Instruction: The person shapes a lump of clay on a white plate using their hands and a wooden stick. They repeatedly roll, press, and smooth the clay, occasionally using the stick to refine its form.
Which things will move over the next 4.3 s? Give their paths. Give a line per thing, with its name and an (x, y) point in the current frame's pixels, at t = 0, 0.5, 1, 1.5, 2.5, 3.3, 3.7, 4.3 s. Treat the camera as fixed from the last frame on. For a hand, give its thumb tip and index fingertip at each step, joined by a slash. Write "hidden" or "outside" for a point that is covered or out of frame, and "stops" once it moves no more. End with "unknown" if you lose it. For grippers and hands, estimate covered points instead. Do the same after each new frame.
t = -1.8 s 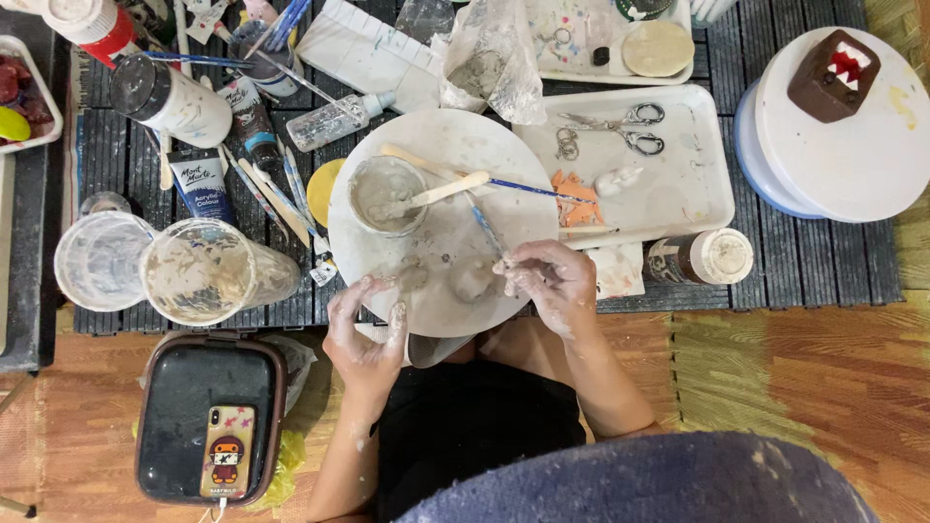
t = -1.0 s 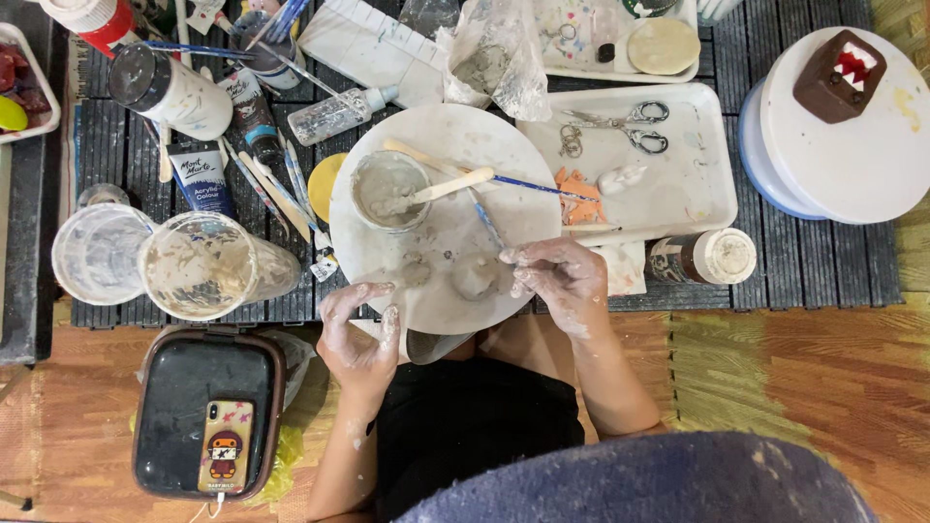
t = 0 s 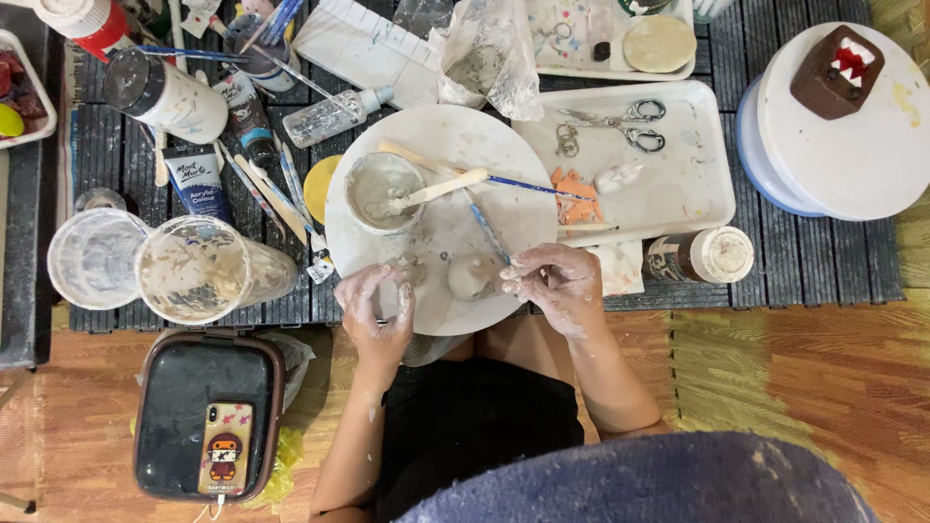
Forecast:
small piece of grey clay: (509, 275) (486, 290) (472, 300) (460, 297) (466, 300) (459, 305) (461, 299) (489, 268)
left hand: (405, 283)/(389, 269) (461, 314)/(448, 288) (458, 310)/(454, 295) (450, 308)/(449, 290) (449, 311)/(449, 302) (459, 317)/(453, 301) (462, 312)/(428, 293) (392, 301)/(375, 292)
right hand: (518, 283)/(522, 265) (489, 294)/(504, 284) (475, 300)/(488, 290) (475, 299)/(476, 286) (470, 302)/(470, 288) (461, 303)/(462, 286) (475, 318)/(461, 298) (517, 267)/(507, 276)

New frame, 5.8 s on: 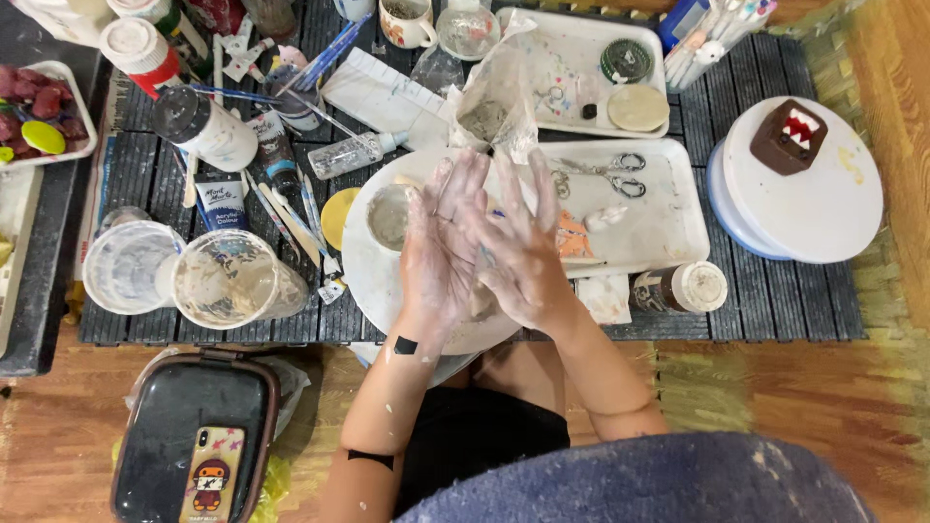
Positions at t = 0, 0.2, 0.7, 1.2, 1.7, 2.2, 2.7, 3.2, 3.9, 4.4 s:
small piece of grey clay: hidden hidden hidden hidden (486, 258) (492, 277) (507, 265) (505, 270) stops
left hand: (412, 189)/(454, 157) (375, 189)/(426, 145) (408, 235)/(437, 135) (441, 214)/(480, 145) (407, 197)/(484, 151) (400, 205)/(467, 164) (489, 280)/(476, 253) (499, 290)/(493, 266) (490, 291)/(491, 277) (484, 291)/(500, 274)
right hand: (476, 266)/(461, 206) (465, 287)/(435, 229) (479, 401)/(475, 232) (452, 353)/(485, 200) (495, 262)/(494, 241) (495, 280)/(506, 266) (522, 267)/(512, 253) (515, 271)/(512, 257) (504, 286)/(498, 264) (512, 299)/(501, 263)

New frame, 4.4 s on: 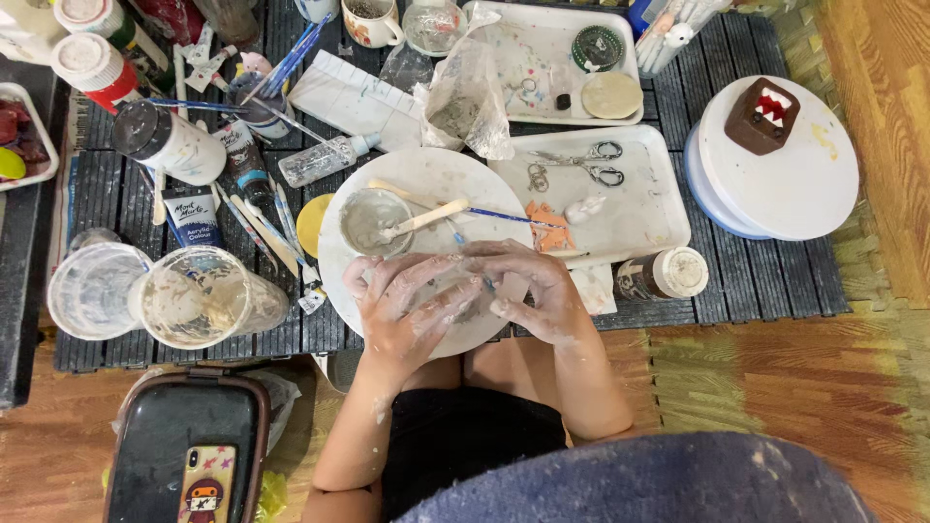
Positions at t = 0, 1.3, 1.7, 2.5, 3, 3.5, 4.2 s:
small piece of grey clay: (485, 283) (490, 294) (486, 292) (483, 301) stops
left hand: (461, 301)/(475, 284) (467, 318)/(488, 293) (468, 313)/(477, 286) (471, 320)/(480, 292) (462, 322)/(480, 301) (475, 320)/(475, 296) (476, 323)/(479, 303)
right hand: (490, 307)/(477, 271) (480, 309)/(485, 291) (493, 301)/(485, 283) (488, 308)/(484, 295) (494, 313)/(485, 298) (488, 311)/(493, 296) (492, 314)/(490, 304)

